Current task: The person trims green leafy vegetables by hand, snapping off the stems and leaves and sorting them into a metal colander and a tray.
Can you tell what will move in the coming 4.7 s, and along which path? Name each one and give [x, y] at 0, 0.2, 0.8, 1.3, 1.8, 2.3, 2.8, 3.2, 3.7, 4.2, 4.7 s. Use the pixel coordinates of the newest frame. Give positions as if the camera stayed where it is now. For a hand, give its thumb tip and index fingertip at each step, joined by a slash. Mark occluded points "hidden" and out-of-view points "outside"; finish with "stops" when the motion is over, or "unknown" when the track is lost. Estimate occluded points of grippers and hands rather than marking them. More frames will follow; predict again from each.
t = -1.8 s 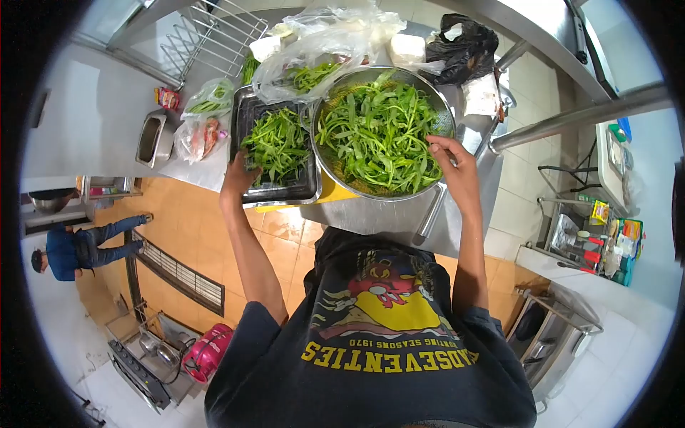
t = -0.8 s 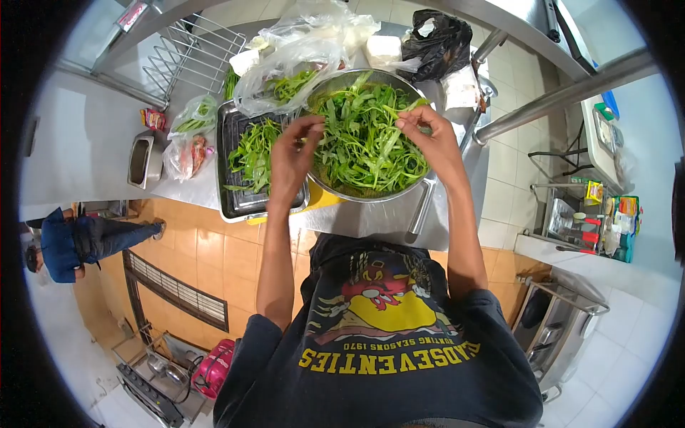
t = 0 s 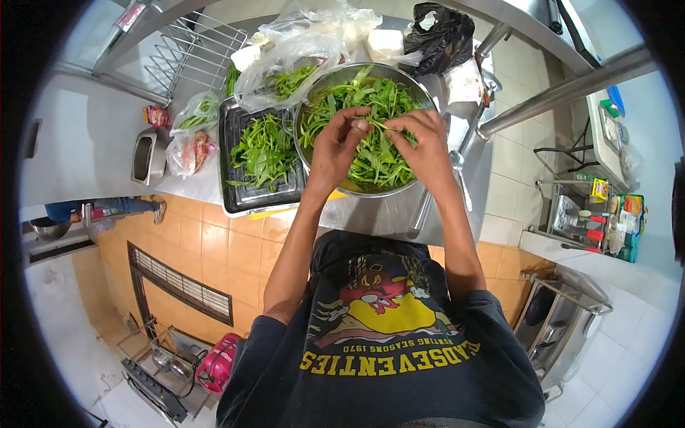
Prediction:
leafy green sprig: [381, 125] [384, 129] [384, 122] [396, 123] [403, 112] [393, 119] [398, 117] [394, 114] [391, 116] [387, 120] [397, 121]
left hand: [369, 126]/[367, 115] [373, 127]/[369, 114] [371, 133]/[368, 117] [286, 70]/[283, 61] [333, 94]/[335, 85] [379, 113]/[381, 115] [368, 104]/[375, 106] [366, 110]/[370, 108] [366, 113]/[372, 109] [365, 112]/[372, 111] [381, 126]/[378, 116]
right hand: [391, 135]/[393, 128] [392, 136]/[392, 130] [397, 124]/[396, 120] [404, 130]/[404, 123] [408, 123]/[407, 115] [406, 122]/[401, 116] [438, 108]/[428, 103] [425, 114]/[423, 103] [404, 125]/[406, 109] [401, 127]/[396, 116] [400, 128]/[400, 122]

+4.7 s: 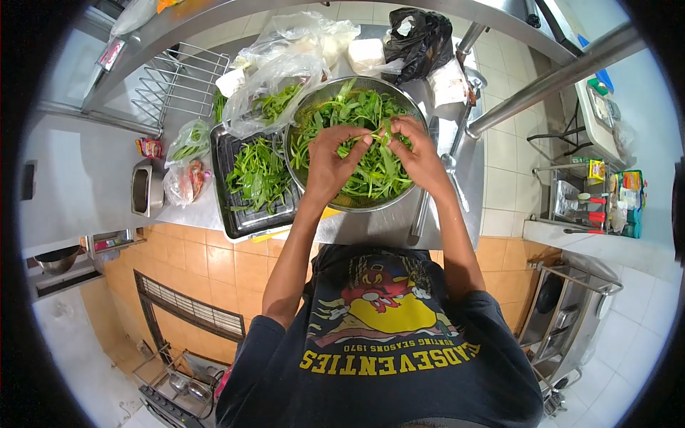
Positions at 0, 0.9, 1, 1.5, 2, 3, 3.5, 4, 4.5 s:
leafy green sprig: [383, 135] [373, 142] [372, 143] [360, 143] [262, 152] hidden hidden hidden hidden
leafy green sprig: hidden hidden hidden hidden hidden hidden [377, 164] [385, 128] [372, 129]
left hand: [368, 142]/[364, 132] [364, 147]/[361, 144] [364, 147]/[360, 144] [355, 137]/[359, 137] [255, 155]/[251, 149] [321, 144]/[317, 133] [258, 159]/[248, 145] [365, 151]/[361, 132] [357, 134]/[365, 132]
right hand: [387, 142]/[387, 135] [382, 153]/[381, 139] [382, 153]/[381, 139] [386, 140]/[386, 134] [412, 125]/[411, 119] [378, 140]/[375, 133] [372, 168]/[375, 162] [403, 131]/[399, 125] [394, 130]/[385, 119]

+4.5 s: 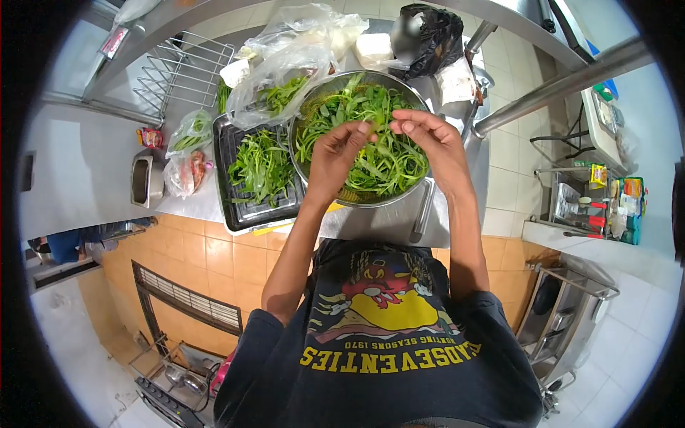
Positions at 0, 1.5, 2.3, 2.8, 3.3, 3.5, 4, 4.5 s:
leafy green sprig: [382, 124] [386, 131] [345, 133] [371, 145] [368, 142] [370, 143] [263, 145] [264, 153]
left hand: [366, 129]/[375, 127] [367, 157]/[370, 137] [341, 140]/[336, 125] [359, 143]/[360, 131] [363, 153]/[360, 134] [363, 150]/[363, 138] [251, 148]/[252, 141] [266, 159]/[263, 147]
right hand: [405, 126]/[395, 115] [402, 128]/[397, 114] [398, 135]/[393, 124] [384, 142]/[380, 139] [380, 142]/[376, 138] [383, 141]/[378, 137] [393, 138]/[387, 128] [392, 160]/[392, 156]

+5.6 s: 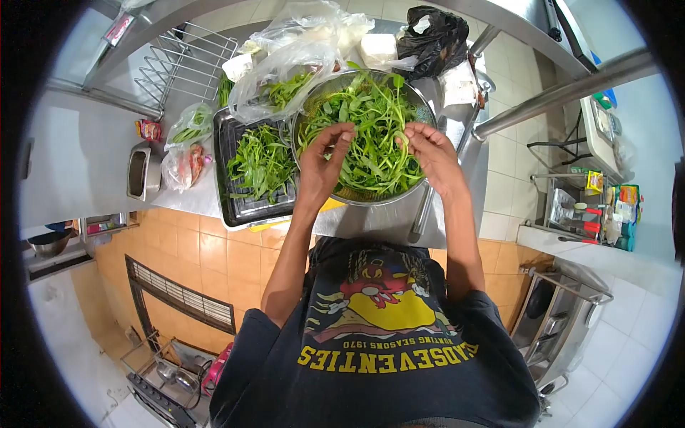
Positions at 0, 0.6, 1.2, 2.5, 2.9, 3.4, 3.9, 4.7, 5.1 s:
long-stemmed leafy green sprig: [397, 116] [389, 117] [373, 131] [384, 127] [378, 147] [380, 132] [392, 121] [383, 113] [377, 107]
left hand: [349, 136]/[350, 126] [351, 147]/[346, 138] [361, 143]/[356, 138] [384, 156]/[376, 151] [365, 146]/[372, 136] [359, 142]/[357, 133] [305, 111]/[303, 107] [340, 108]/[342, 96] [339, 99]/[342, 95]
right hand: [409, 134]/[403, 127] [409, 134]/[403, 129] [391, 138]/[388, 133] [392, 136]/[395, 127] [391, 145]/[385, 133] [398, 134]/[394, 124] [411, 125]/[408, 118] [399, 125]/[397, 113] [389, 128]/[399, 101]

